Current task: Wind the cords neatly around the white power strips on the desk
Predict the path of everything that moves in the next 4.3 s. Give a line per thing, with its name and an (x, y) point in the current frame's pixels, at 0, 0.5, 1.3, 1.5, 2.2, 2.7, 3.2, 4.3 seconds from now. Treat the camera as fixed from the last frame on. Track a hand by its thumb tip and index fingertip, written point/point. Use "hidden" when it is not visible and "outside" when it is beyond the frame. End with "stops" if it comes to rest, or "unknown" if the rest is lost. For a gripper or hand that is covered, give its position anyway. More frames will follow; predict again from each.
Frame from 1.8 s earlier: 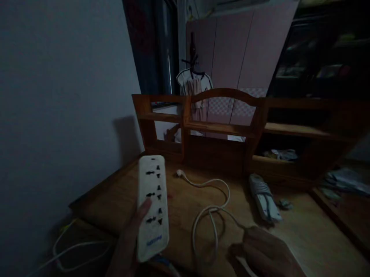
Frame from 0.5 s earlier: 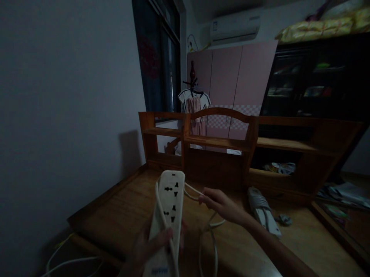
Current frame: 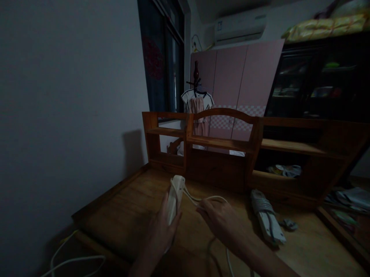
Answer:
white Philips power strip with cord: (174, 209) (191, 246) (185, 236) (181, 234) (175, 229) (177, 229) (185, 232) (204, 231)
left hand: (179, 209)/(172, 194) outside/(207, 249) (189, 250)/(172, 218) (188, 232)/(167, 208) (184, 229)/(158, 198) (188, 229)/(163, 201) (194, 225)/(175, 195) (205, 247)/(197, 210)
right hand: (200, 210)/(201, 212) (200, 239)/(203, 225) (191, 212)/(192, 216) (191, 220)/(182, 220) (197, 229)/(191, 195) (203, 231)/(184, 212) (206, 234)/(192, 205) (205, 215)/(221, 192)

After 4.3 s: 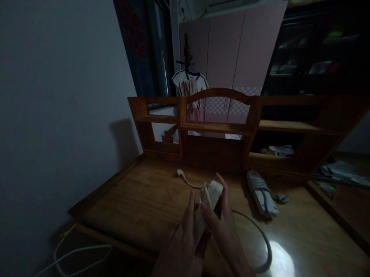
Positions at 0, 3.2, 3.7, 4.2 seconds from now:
white Philips power strip with cord: (203, 214) (178, 224) (182, 227) (194, 240)
left hand: (204, 229)/(195, 195) (175, 200)/(180, 202) (188, 208)/(191, 202) (205, 251)/(209, 227)
right hand: (203, 200)/(219, 175) (209, 218)/(203, 219) (195, 221)/(186, 225) (178, 226)/(176, 220)

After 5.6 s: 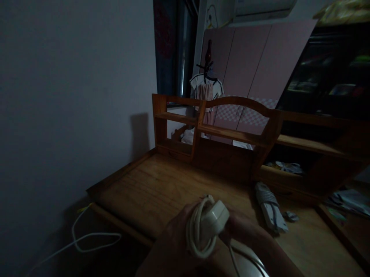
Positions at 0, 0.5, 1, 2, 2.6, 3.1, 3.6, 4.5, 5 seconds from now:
white Philips power strip with cord: (205, 229) (184, 233) (180, 231) (180, 208) (217, 250) (233, 268) (212, 240) (220, 239) (229, 262)
left hand: (207, 244)/(204, 204) (194, 215)/(190, 204) (184, 205)/(194, 211) (192, 205)/(180, 187) unknown

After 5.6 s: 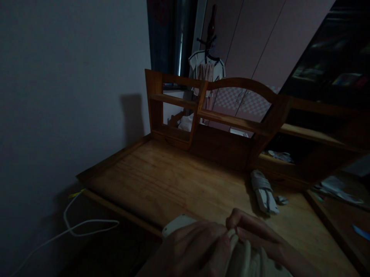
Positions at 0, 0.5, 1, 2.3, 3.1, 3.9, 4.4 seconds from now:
white Philips power strip with cord: (228, 250) (208, 226) (204, 233) (205, 177) (205, 179) stops
left hand: (222, 261)/(234, 244) (227, 251)/(216, 210) (218, 215)/(223, 218) (215, 166)/(214, 167) (214, 169)/(214, 172) (212, 171)/(213, 176) (212, 171)/(213, 177)
right hand: (235, 227)/(234, 237) (232, 245)/(224, 228) (221, 224)/(223, 219) (224, 176)/(222, 182) (224, 179)/(220, 185) stops

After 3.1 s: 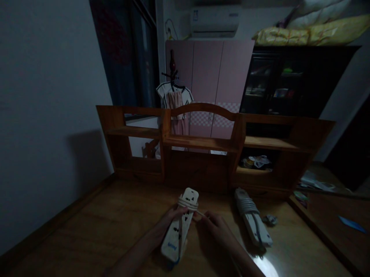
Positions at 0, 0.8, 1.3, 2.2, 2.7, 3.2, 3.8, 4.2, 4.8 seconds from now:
left hand: (188, 207)/(191, 209) (188, 209)/(191, 214) stops

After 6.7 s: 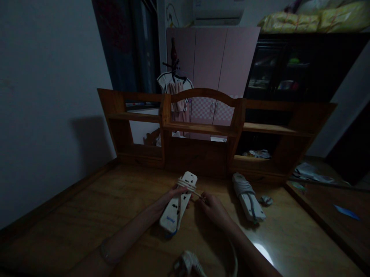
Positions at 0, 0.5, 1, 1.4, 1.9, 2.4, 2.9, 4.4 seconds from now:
white Philips power strip with cord: (178, 202) (178, 202) (178, 202) (176, 190) (161, 177) (180, 183) (186, 216) (192, 201)
left hand: (187, 188)/(190, 194) (187, 188)/(191, 194) (187, 188)/(190, 191) (186, 184)/(181, 171) (171, 172)/(158, 160) (186, 187)/(178, 166) (199, 229)/(203, 192) (192, 206)/(190, 183)
right hand: (201, 200)/(200, 204) (202, 200)/(201, 203) (202, 199)/(200, 203) (202, 192)/(202, 198) (198, 197)/(196, 199) (197, 210)/(193, 202) (200, 207)/(199, 205) (205, 191)/(200, 191)

